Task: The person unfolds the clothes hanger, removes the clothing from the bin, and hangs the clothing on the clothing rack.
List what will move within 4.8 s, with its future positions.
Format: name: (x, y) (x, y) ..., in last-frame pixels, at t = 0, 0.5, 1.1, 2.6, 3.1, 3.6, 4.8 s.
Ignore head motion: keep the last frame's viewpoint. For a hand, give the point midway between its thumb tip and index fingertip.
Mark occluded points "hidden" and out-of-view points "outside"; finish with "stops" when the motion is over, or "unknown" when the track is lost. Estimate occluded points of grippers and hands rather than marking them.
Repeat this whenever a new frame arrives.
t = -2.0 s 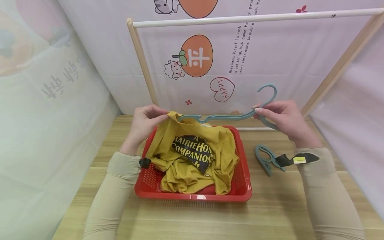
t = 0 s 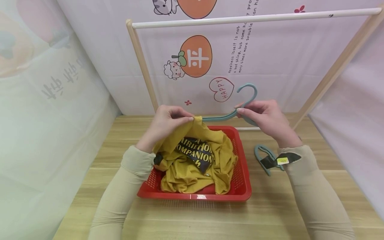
teal folding hanger: (238, 111) (239, 111) (240, 112) (233, 112) (229, 113) (219, 115) (203, 99)
left hand: (196, 118) (190, 116) (187, 121) (198, 116) (203, 120) (215, 119) (197, 109)
right hand: (241, 110) (242, 110) (245, 111) (237, 111) (232, 113) (224, 114) (217, 122)

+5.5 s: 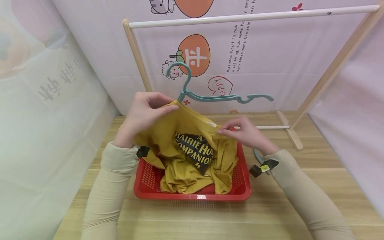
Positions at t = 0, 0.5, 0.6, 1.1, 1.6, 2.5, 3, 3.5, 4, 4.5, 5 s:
yellow printed T-shirt: (194, 149) (193, 149) (193, 149) (198, 149) (199, 147) (197, 149) (197, 150) (198, 150) (200, 150) (201, 147) (203, 141)
teal folding hanger: (184, 93) (178, 99) (178, 101) (180, 108) (181, 109) (189, 109) (195, 109) (192, 105) (198, 104) (210, 95) (237, 76)
left hand: (180, 105) (173, 111) (173, 112) (174, 118) (174, 120) (183, 119) (188, 120) unknown
right hand: (223, 134) (237, 131) (240, 129) (256, 125) (259, 120) (237, 117) (218, 119) (220, 114) (214, 114) (225, 106) (250, 92)

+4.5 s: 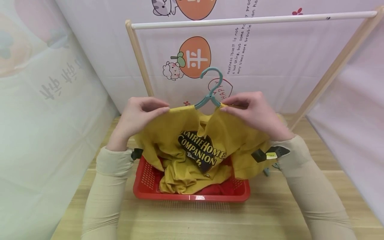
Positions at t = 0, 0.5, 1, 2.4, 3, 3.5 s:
yellow printed T-shirt: (201, 148) (203, 142) (202, 145) (196, 146) (201, 146) (210, 142)
teal folding hanger: (211, 96) (237, 78) (230, 85) (204, 84) (208, 81) (229, 66)
left hand: (172, 108) (143, 105) (160, 103) (166, 108) (168, 106) (188, 84)
right hand: (225, 108) (250, 94) (243, 99) (278, 106) (278, 101) (281, 98)

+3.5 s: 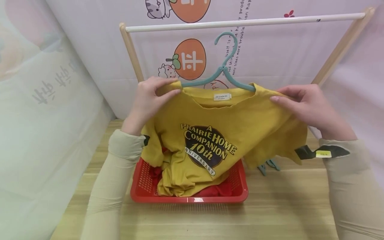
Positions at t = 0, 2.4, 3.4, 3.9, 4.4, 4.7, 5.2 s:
yellow printed T-shirt: (206, 143) (288, 133) (283, 134) (277, 133) (270, 128) stops
teal folding hanger: (223, 68) (339, 40) (327, 46) (317, 47) stops
left hand: (183, 86) (283, 62) (277, 67) (274, 66) (266, 64) (230, 90) (176, 131)

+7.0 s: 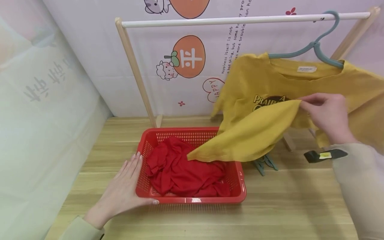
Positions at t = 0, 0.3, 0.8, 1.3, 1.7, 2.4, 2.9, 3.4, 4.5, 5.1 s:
yellow printed T-shirt: (279, 115) (291, 113) stops
right hand: (303, 102) (328, 106) (300, 130) (254, 140) (259, 133) (275, 113) (269, 132) (271, 152) (267, 161) (268, 160)

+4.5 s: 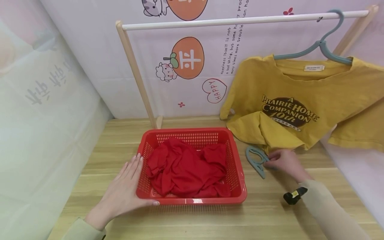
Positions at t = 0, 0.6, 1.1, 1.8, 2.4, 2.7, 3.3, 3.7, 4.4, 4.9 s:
teal folding hanger: (259, 160) (259, 162) (260, 154) (249, 131) (231, 128) (223, 128) (212, 129) (208, 129) (206, 132) (211, 130)
right hand: (268, 161) (269, 160) (270, 152) (261, 131) (241, 126) (234, 126) (223, 127) (221, 127) (219, 130) (220, 130)

